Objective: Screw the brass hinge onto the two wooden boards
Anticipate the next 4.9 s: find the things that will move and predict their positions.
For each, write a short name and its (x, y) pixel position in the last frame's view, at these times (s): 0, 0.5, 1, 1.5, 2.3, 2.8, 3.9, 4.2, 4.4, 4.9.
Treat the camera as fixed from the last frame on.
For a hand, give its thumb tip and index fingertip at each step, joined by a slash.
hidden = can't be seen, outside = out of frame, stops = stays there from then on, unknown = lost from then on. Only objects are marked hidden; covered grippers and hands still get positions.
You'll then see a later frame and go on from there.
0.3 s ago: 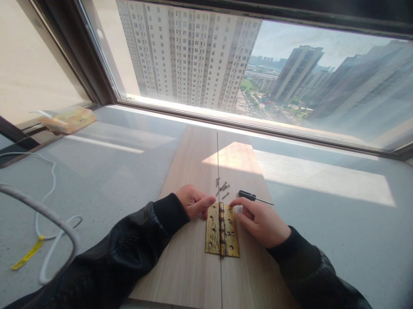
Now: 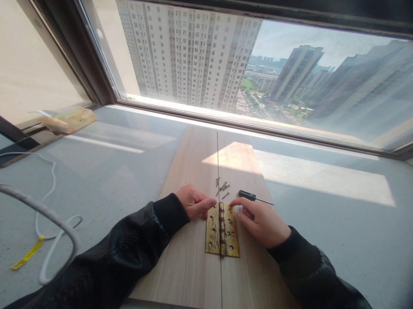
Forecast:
left hand: (216, 201)/(207, 218) (217, 202)/(207, 218) (216, 201)/(206, 215) (214, 191)/(198, 208) (213, 188)/(202, 206) stops
right hand: (239, 212)/(231, 208) (250, 208)/(245, 205) (245, 198)/(248, 197) (232, 207)/(237, 214) (217, 204)/(211, 205) (219, 209)/(209, 212) (219, 205)/(213, 207) (219, 206)/(211, 207) (219, 206)/(211, 207) (213, 206)/(215, 207)

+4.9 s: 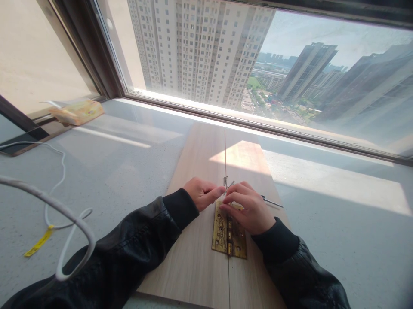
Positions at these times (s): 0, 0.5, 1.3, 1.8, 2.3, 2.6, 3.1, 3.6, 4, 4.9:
right hand: (223, 205)/(224, 206) (227, 206)/(222, 205) (240, 261)/(248, 239) (244, 250)/(250, 232) (243, 252)/(247, 228) (243, 252)/(247, 228) (244, 250)/(247, 229) (246, 250)/(247, 222) (228, 211)/(223, 203) (223, 208)/(224, 204)

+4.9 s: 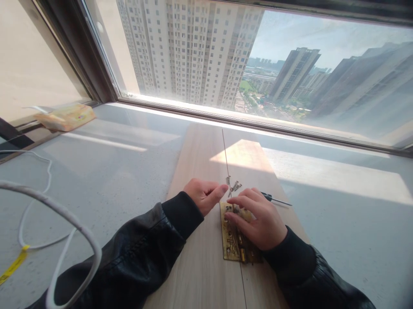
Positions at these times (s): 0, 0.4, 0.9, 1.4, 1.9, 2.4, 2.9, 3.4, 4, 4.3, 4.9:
small black-handled screwdriver: (268, 197) (268, 197) (265, 189) (272, 167) (254, 179) (274, 197) (258, 190) (252, 203) (251, 207) (250, 211) (254, 211)
left hand: (227, 187)/(216, 205) (228, 187)/(217, 205) (226, 185)/(214, 201) (196, 174)/(189, 158) (199, 178)/(190, 159) (197, 176)/(189, 160) (197, 177)/(191, 163) stops
right hand: (230, 211)/(230, 206) (230, 206)/(234, 202) (264, 193)/(258, 185) (282, 159)/(275, 149) (259, 168)/(252, 161) (271, 182)/(264, 179) (266, 186)/(265, 166) (254, 206)/(253, 189) (253, 212)/(252, 194) (256, 217)/(248, 200) (247, 216)/(256, 202)

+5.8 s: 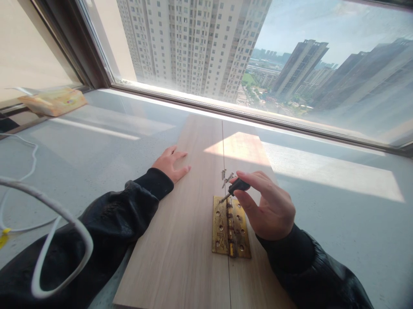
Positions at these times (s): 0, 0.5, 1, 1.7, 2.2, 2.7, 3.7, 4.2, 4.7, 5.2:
small black-handled screwdriver: (236, 188) (233, 191) (233, 187) (234, 196) (236, 201) (234, 200) (235, 199) (236, 201) (232, 198) (233, 203)
right hand: (237, 193)/(238, 174) (231, 200)/(229, 182) (233, 194)/(232, 172) (233, 202)/(243, 190) (229, 206)/(240, 194) (246, 206)/(228, 187) (251, 205)/(231, 182) (230, 209)/(237, 194) (244, 205)/(227, 188) (229, 211)/(234, 197)

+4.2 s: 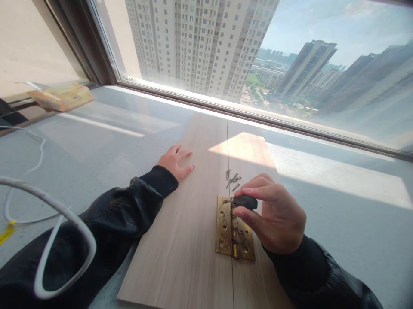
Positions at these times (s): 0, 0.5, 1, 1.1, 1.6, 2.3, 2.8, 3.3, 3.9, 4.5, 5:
left hand: (193, 165)/(190, 153) (193, 166)/(190, 153) (193, 165)/(190, 152) (193, 165)/(190, 152) (193, 166)/(190, 153) (193, 165)/(190, 152) (193, 166)/(190, 153) (193, 165)/(190, 153) (193, 165)/(190, 152) (253, 230)/(235, 185) (256, 201)/(228, 198)
right hand: (235, 210)/(244, 195) (250, 206)/(234, 188) (234, 212)/(241, 198) (231, 215)/(241, 204) (247, 212)/(244, 199) (236, 209)/(248, 199) (238, 200)/(270, 218) (249, 209)/(261, 224) (238, 210)/(246, 200) (238, 201)/(244, 190) (236, 207)/(238, 197)

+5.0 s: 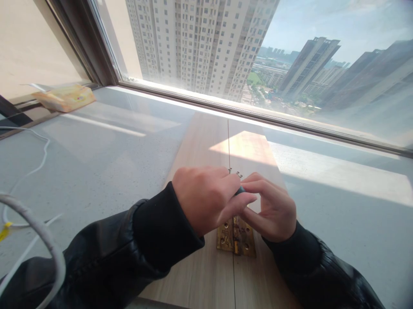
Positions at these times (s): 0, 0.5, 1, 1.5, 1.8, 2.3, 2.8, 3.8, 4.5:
small black-handled screwdriver: (239, 191) (233, 184) (245, 193) (241, 195) (239, 195) (241, 191) (234, 189) (242, 191) (244, 191)
left hand: (255, 196)/(228, 194) (240, 190)/(223, 190) (234, 197)/(247, 194) (260, 203)/(227, 197) (249, 195)/(227, 198) (238, 195)/(242, 195) (246, 191)/(228, 192) (257, 196)/(232, 193) (245, 195)/(242, 194)
right hand: (236, 204)/(237, 194) (245, 197)/(235, 185) (234, 198)/(247, 206) (231, 199)/(245, 206) (229, 198)/(245, 205) (233, 196)/(244, 204) (228, 198)/(239, 198) (232, 198)/(249, 201) (236, 198)/(246, 202)

